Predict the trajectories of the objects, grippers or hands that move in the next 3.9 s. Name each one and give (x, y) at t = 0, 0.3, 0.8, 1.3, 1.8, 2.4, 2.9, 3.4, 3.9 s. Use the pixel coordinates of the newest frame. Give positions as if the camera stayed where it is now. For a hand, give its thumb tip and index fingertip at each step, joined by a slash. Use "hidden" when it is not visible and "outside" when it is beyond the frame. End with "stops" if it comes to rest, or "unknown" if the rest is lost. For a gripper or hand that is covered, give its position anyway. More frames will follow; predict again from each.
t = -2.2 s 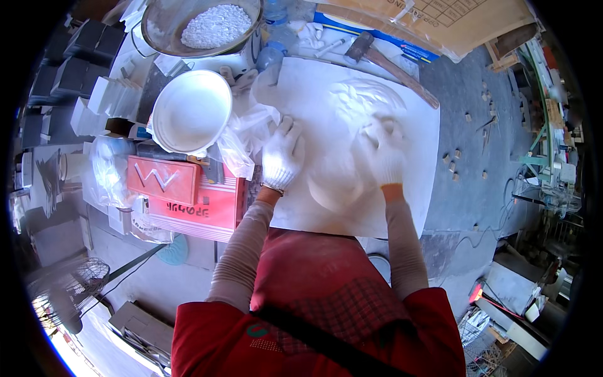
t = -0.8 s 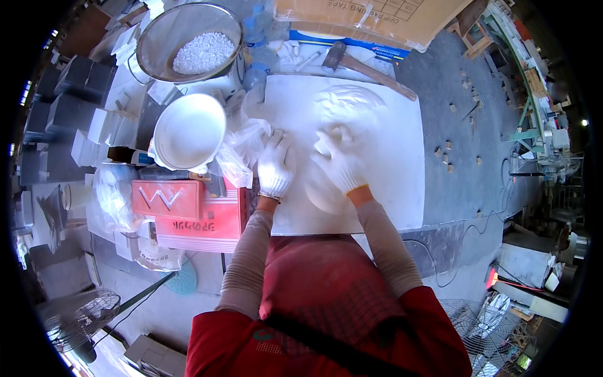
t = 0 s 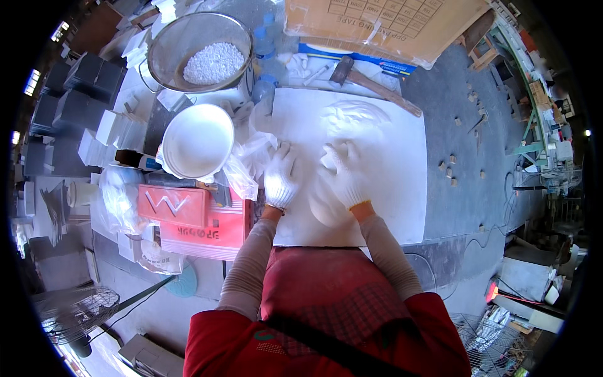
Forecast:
small white stone block: (334, 159) (369, 169) hidden hidden hidden (403, 182) (375, 173) (385, 191) (393, 167)
left hand: (297, 161)/(297, 148) (296, 164)/(297, 153) (345, 115)/(354, 101) (355, 133)/(355, 113) (312, 144)/(311, 125) (307, 138)/(306, 120) (337, 154)/(341, 140) (324, 153)/(318, 140) (325, 159)/(320, 143)
right hand: (322, 169)/(327, 149) (356, 179)/(356, 159) (400, 109)/(396, 103) (359, 114)/(352, 110) (370, 90)/(363, 86) (328, 164)/(319, 148) (362, 176)/(359, 161) (375, 207)/(383, 180) (382, 176)/(388, 151)

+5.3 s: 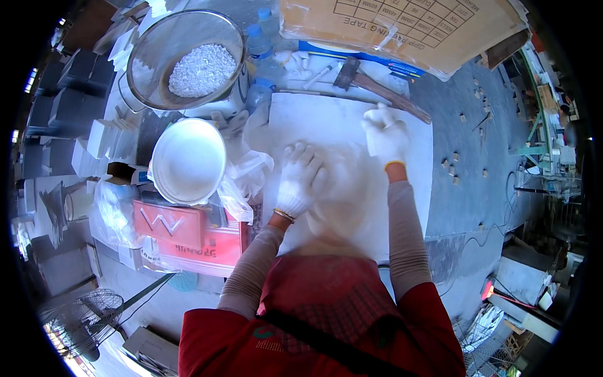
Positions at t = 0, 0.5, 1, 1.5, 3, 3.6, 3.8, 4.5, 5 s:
small white stone block: (380, 123) (368, 139) (371, 146) (366, 152) (358, 150) (327, 136) (328, 155) (347, 170) (350, 164)
left hand: (322, 171)/(319, 159) (322, 172)/(319, 159) (322, 170)/(321, 158) (320, 172)/(319, 160) (307, 176)/(308, 163) (309, 172)/(310, 162) (307, 175)/(308, 166) (302, 181)/(302, 170) (301, 182)/(300, 169)
right hand: (364, 124)/(378, 109) (355, 150)/(366, 129) (356, 157)/(369, 139) (359, 159)/(368, 135) (344, 160)/(356, 145) (317, 145)/(322, 123) (320, 167)/(319, 147) (335, 173)/(342, 153) (336, 170)/(345, 149)

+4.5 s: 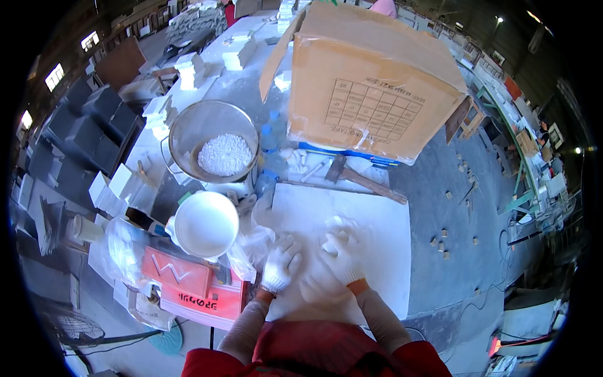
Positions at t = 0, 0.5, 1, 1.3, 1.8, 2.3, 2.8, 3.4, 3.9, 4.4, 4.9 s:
small white stone block: (334, 244) (337, 240) (341, 236) (311, 220) (341, 222) (341, 225) (333, 223) (334, 233) (336, 233) (315, 255) (334, 239)
left hand: (297, 254)/(297, 244) (295, 254)/(295, 244) (296, 252)/(295, 242) (301, 256)/(301, 243) (303, 248)/(300, 243) (305, 252)/(303, 241) (297, 251)/(297, 244) (296, 252)/(294, 249) (293, 252)/(295, 245) (281, 253)/(284, 233) (284, 253)/(290, 235)
right hand: (324, 247)/(330, 230) (325, 246)/(332, 228) (330, 241)/(337, 224) (305, 227)/(307, 208) (332, 231)/(334, 213) (333, 228)/(336, 212) (321, 235)/(325, 218) (324, 245)/(326, 227) (326, 243)/(330, 223) (311, 262)/(304, 247) (327, 247)/(326, 230)

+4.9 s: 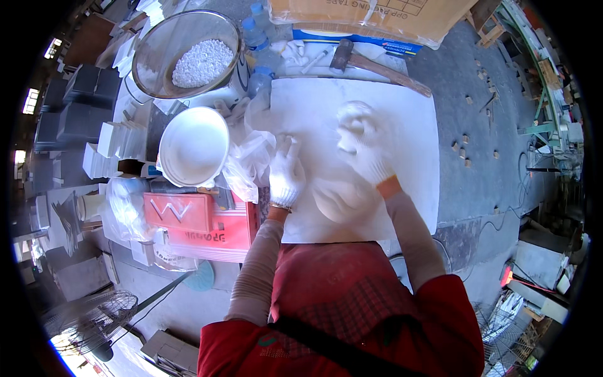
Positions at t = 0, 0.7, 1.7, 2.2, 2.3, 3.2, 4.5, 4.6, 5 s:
small white stone block: (351, 139) (339, 143) (308, 163) (347, 137) (355, 137) (335, 129) (319, 160) (339, 162) (343, 136)
left hand: (294, 161)/(298, 139) (297, 160)/(303, 140) (317, 209)/(300, 192) (358, 172)/(339, 152) (359, 174)/(344, 152) (299, 168)/(293, 153) (301, 171)/(295, 156) stops
right hand: (343, 149)/(341, 129) (330, 155)/(328, 135) (309, 179)/(295, 169) (342, 150)/(336, 129) (344, 148)/(340, 127) (325, 140)/(328, 115) (320, 170)/(308, 154) (332, 173)/(322, 156) (338, 151)/(331, 129)

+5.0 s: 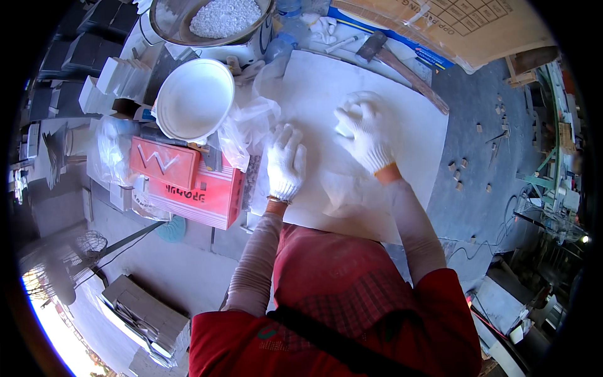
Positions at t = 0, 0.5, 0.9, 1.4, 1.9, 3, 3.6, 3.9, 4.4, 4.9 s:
small white stone block: (350, 125) (321, 134) (350, 128) (346, 125) (412, 126) (361, 146) (340, 140) (339, 130) (325, 147) (328, 134)
right hand: (340, 138)/(340, 115) (316, 144)/(313, 124) (340, 140)/(338, 118) (334, 139)/(339, 114) (395, 125)/(411, 107) (352, 150)/(356, 124) (326, 152)/(328, 125) (327, 142)/(329, 116) (318, 152)/(315, 130) (321, 141)/(317, 121)

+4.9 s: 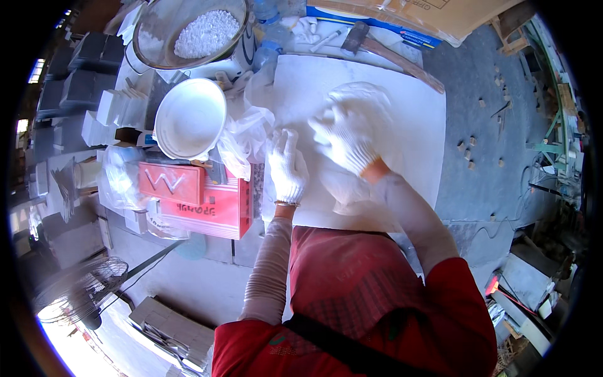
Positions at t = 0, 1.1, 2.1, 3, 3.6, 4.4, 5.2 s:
small white stone block: (326, 132) (361, 115) (358, 109) (386, 151) (375, 122) (375, 136) (359, 189)
left hand: (294, 152)/(294, 132) (346, 165)/(338, 128) (331, 160)/(316, 130) (345, 166)/(355, 154) (313, 145)/(306, 127) (318, 149)/(311, 132) (320, 150)/(314, 134)
right hand: (321, 140)/(313, 121) (349, 126)/(356, 101) (345, 120)/(352, 94) (372, 151)/(389, 132) (363, 135)/(372, 114) (365, 148)/(368, 122) (346, 208)/(348, 184)

